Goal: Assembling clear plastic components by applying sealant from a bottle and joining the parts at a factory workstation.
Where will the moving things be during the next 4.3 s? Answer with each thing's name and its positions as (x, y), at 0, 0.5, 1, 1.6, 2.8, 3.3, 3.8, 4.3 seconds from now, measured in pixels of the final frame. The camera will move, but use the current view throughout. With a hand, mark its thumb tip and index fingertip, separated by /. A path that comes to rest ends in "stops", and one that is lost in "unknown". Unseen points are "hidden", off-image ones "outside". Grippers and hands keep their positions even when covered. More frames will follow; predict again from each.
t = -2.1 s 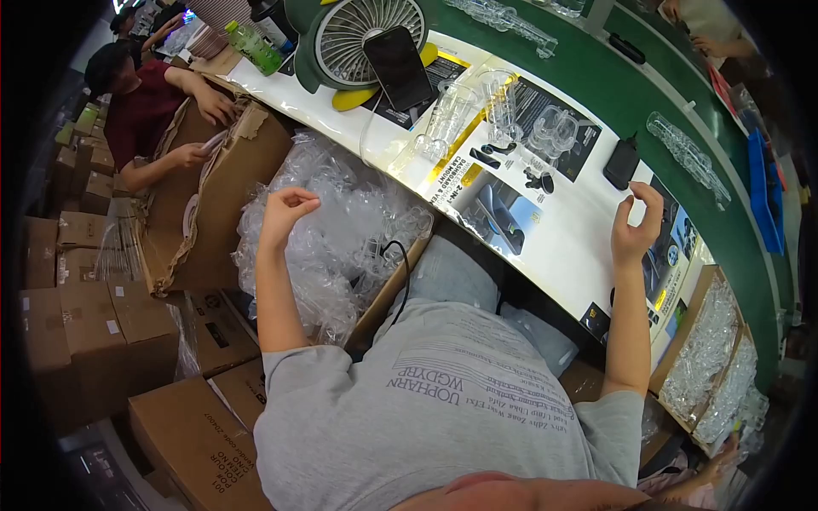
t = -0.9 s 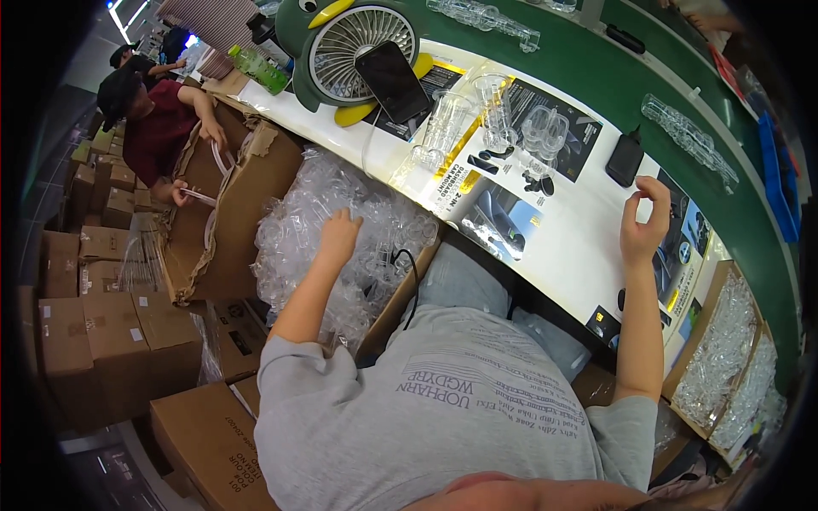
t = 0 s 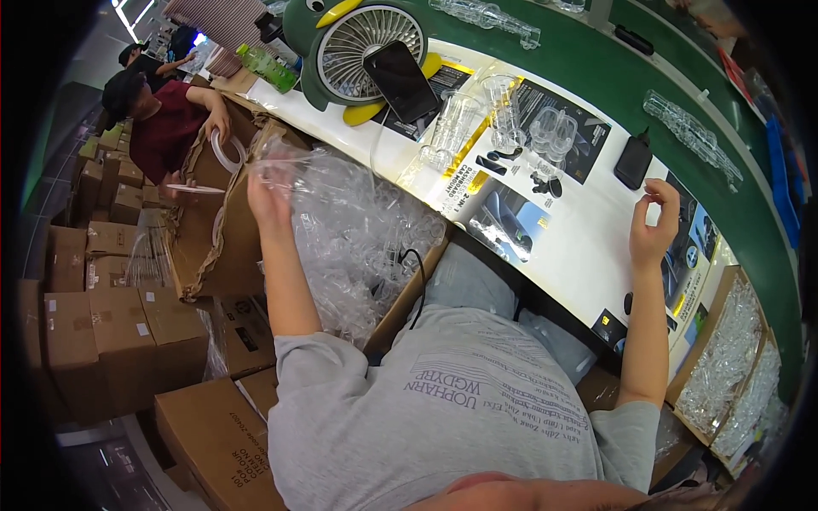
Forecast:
clear plastic bag: (320, 204) (320, 245) (338, 235) (347, 245) (316, 213) (328, 226) (321, 231) (337, 240)
left hand: (263, 164)/(267, 158) (316, 249)/(312, 233) (310, 205)/(304, 211) (372, 216)/(371, 207) (246, 183)/(255, 176) (287, 203)/(288, 192) (281, 181)/(275, 178) (324, 204)/(322, 196)

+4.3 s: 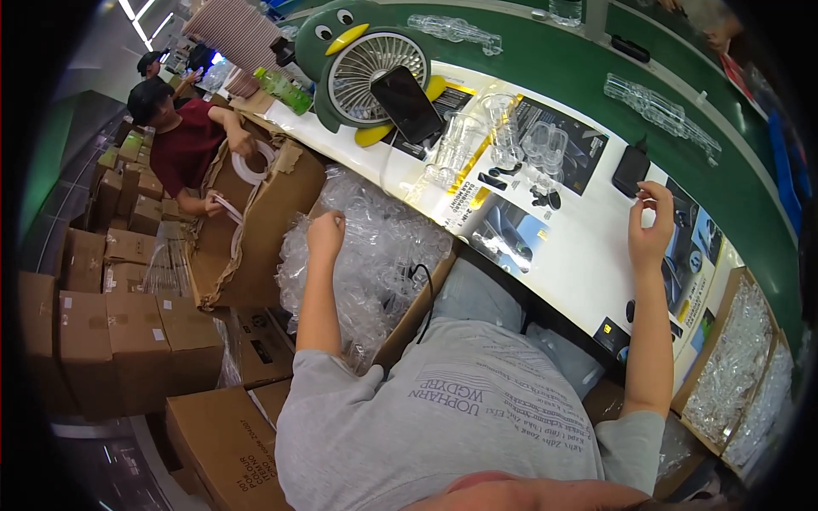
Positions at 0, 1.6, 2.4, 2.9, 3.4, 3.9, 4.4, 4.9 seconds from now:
clear plastic bag: (351, 255) (358, 247) (346, 241) (346, 237) (375, 277) (306, 275) (252, 205) (270, 287)
left hand: (339, 221)/(338, 213) (323, 213)/(316, 223) (305, 191)/(303, 200) (289, 188)/(283, 201) (365, 214)/(347, 213) (285, 164)/(274, 170) (241, 189)/(244, 188) (280, 245)/(277, 245)

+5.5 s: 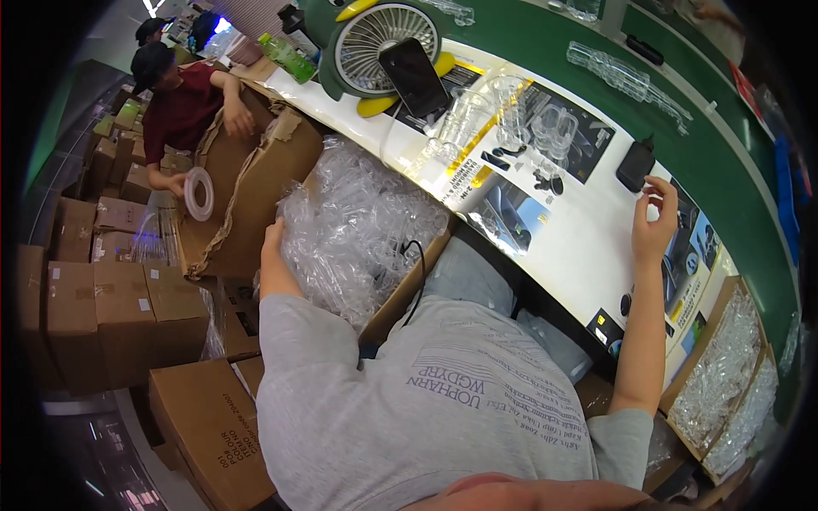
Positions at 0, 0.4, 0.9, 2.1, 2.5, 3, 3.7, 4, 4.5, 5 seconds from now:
clear plastic bag: (291, 249) (288, 249) (303, 217) (281, 257) (301, 298) (301, 296) (309, 261) (324, 257) (321, 258) (339, 246)
left hand: (274, 222)/(275, 226) (268, 213)/(269, 220) (273, 183)/(272, 184) (255, 208)/(254, 202) (327, 301)/(309, 298) (357, 299)/(331, 305) (336, 231)/(325, 225) (359, 233)/(360, 228) (354, 231)/(354, 233) (325, 209)/(324, 208)

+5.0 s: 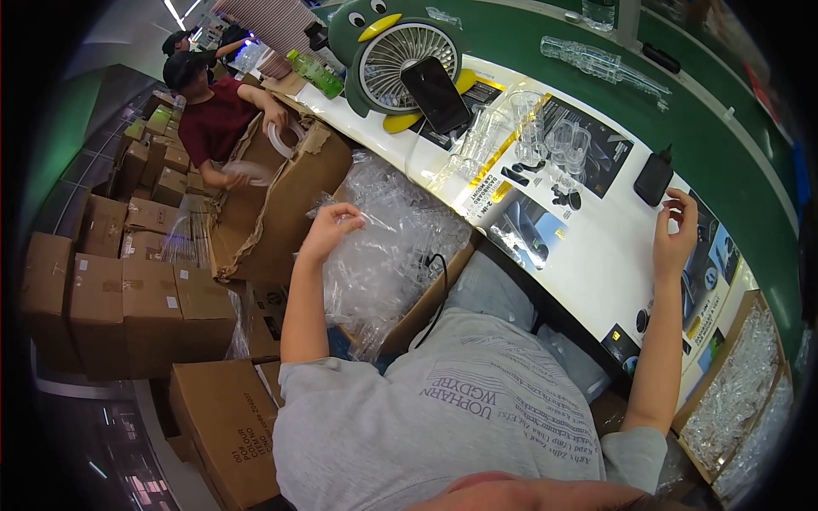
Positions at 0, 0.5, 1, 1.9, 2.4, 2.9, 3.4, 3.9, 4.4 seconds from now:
clear plastic bag: (373, 255) (360, 226) (473, 282) (683, 471) (657, 462) (654, 469) stops
left hand: (360, 220)/(359, 220) (307, 189)/(306, 197) (480, 254)/(468, 253) (528, 293)/(553, 264) (529, 278)/(544, 262) (527, 294)/(535, 280) (534, 296)/(547, 292) (415, 233)/(420, 227) (430, 246)/(423, 205)
right hand: (668, 208)/(670, 192) (667, 208)/(668, 191) (488, 325)/(496, 236) (655, 442)/(670, 423) (647, 477)/(660, 480) (605, 406)/(616, 398) (633, 437)/(643, 433) (601, 417)/(598, 403) (563, 351)/(556, 338)

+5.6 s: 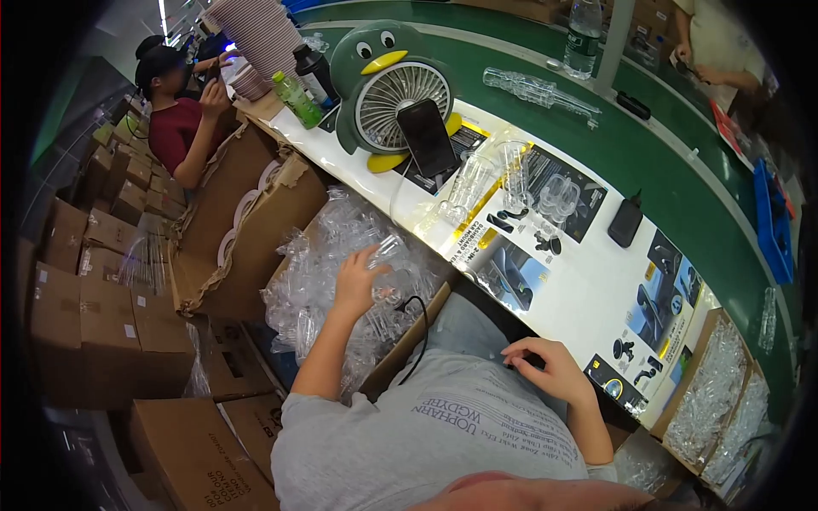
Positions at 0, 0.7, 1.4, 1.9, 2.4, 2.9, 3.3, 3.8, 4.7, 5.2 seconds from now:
clear plastic flared part: (468, 187) (468, 187) (468, 187) (468, 187) (468, 187) (468, 187) (468, 187) (468, 187) (462, 157) (467, 153)
clear plastic flared part: (515, 176) (515, 176) (515, 176) (515, 176) (515, 176) (505, 163) stops
clear plastic flared part: (559, 198) (559, 198) (559, 198) (561, 200) (565, 271) (555, 257) (555, 257) (570, 228) (556, 210) (556, 210)
clear plastic flared part: (387, 284) (416, 306) (602, 287) (593, 284) (584, 290) (586, 280) (589, 279) (589, 249) (575, 233) (581, 235)
clear plastic flared part: (383, 253) (426, 256) (515, 253) (528, 251) (528, 251) (528, 251) (508, 236) (538, 206) (524, 187) (524, 187)
left hand: (387, 289)/(387, 271) (419, 322)/(415, 283) (505, 291)/(512, 253) (558, 218)/(574, 180) (570, 252)/(572, 217) (517, 196)/(517, 177) (482, 272)/(486, 231) (522, 245)/(528, 228) (445, 197)/(455, 181) (353, 236)/(348, 212)
right hand: (518, 362)/(509, 354) (496, 362)/(508, 310) (590, 308)/(609, 287) (585, 308)/(603, 281) (576, 320)/(596, 292) (540, 325)/(550, 286) (548, 322)/(555, 285) (551, 296)/(559, 258) (579, 262)/(587, 245) (581, 264)/(587, 248)

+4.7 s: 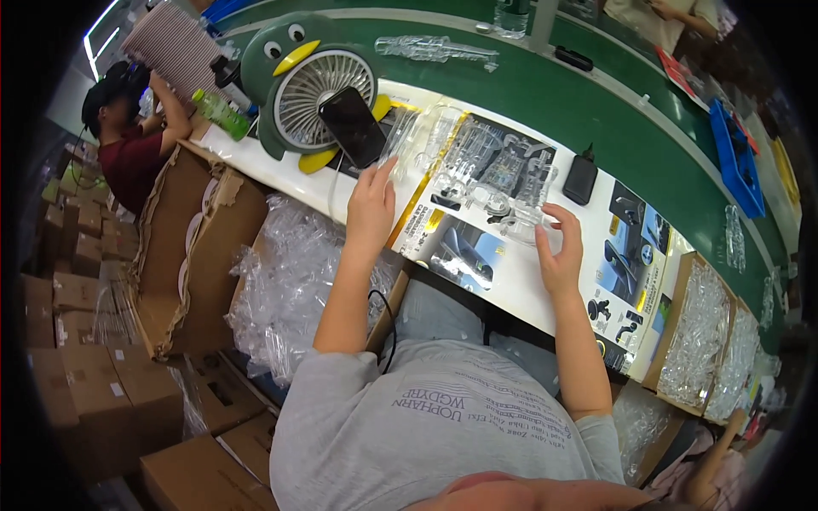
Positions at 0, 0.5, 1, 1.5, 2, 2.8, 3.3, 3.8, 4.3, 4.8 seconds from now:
black sealant bottle: (580, 178) (580, 178) (580, 178) (580, 178) (580, 178) (580, 178) (580, 178) (580, 178) (581, 186) (695, 164)
clear plastic flared part: hidden hidden hidden hidden (443, 268) (530, 169) (549, 172) (586, 97) (577, 62) (601, 76)
clear plastic flared part: hidden hidden hidden hidden (385, 286) (441, 149) (445, 135) stops
left hand: (386, 183)/(394, 164) (304, 239)/(293, 215) (291, 243)/(301, 219) (300, 237)/(297, 225) (395, 275)/(391, 250) (433, 114)/(424, 103) (470, 144)/(458, 111) (608, 98)/(593, 67) (600, 71)/(588, 35) (626, 97)/(616, 54)
right hand: (539, 228)/(544, 209) (542, 230)/(545, 212) (545, 229)/(548, 212) (548, 230)/(552, 213) (471, 310)/(484, 246) (533, 192)/(544, 158) (552, 210)/(569, 183) (614, 202)/(606, 173) (587, 193)/(578, 170) (696, 153)/(714, 156)

